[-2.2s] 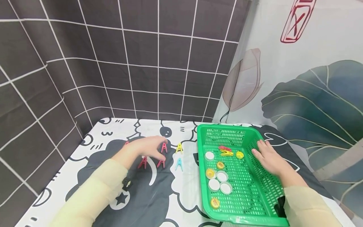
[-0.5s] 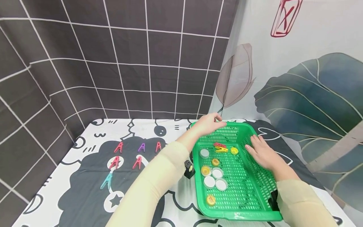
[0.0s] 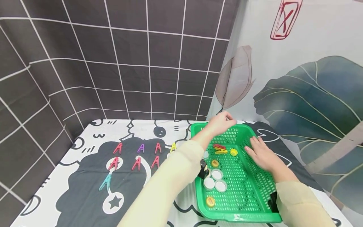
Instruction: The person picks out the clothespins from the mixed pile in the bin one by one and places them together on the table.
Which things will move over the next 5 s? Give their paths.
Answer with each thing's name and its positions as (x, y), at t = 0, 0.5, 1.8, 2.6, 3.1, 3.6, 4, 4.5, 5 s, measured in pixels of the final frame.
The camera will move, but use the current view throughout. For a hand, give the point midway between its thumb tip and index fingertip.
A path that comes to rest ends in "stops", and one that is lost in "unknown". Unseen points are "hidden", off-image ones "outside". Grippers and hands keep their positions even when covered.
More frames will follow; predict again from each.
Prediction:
red clothespin: (220, 147) (220, 147) (225, 154) (225, 153) (228, 144) (233, 130) (221, 132) (188, 142) (157, 156)
left hand: (238, 120) (234, 138) (228, 157) (223, 157) (229, 150) (236, 132) (223, 133) (190, 143) (159, 157)

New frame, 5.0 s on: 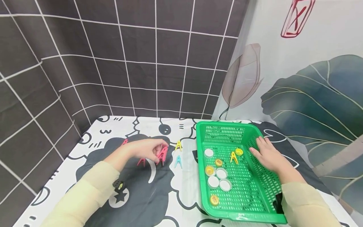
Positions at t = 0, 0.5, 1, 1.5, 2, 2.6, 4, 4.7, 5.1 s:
red clothespin: (163, 154) (142, 165) (139, 175) stops
left hand: (164, 154) (144, 166) (140, 178) (145, 169) (170, 157) (210, 141) (245, 132) (241, 151) (237, 157)

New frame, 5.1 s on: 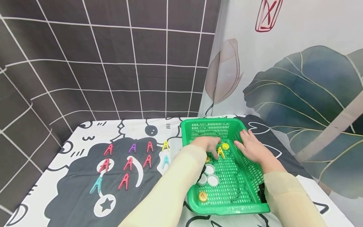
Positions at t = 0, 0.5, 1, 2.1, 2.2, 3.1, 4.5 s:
yellow clothespin: (221, 153) (220, 154) (221, 155) (228, 134) (228, 131) (210, 129) (174, 143)
left hand: (223, 152) (222, 154) (223, 157) (229, 137) (229, 134) (210, 131) (174, 147)

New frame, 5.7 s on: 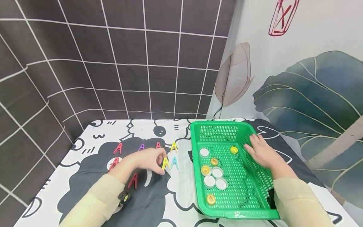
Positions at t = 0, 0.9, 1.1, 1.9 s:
yellow clothespin: (166, 164) (155, 177) stops
left hand: (166, 168) (155, 181) stops

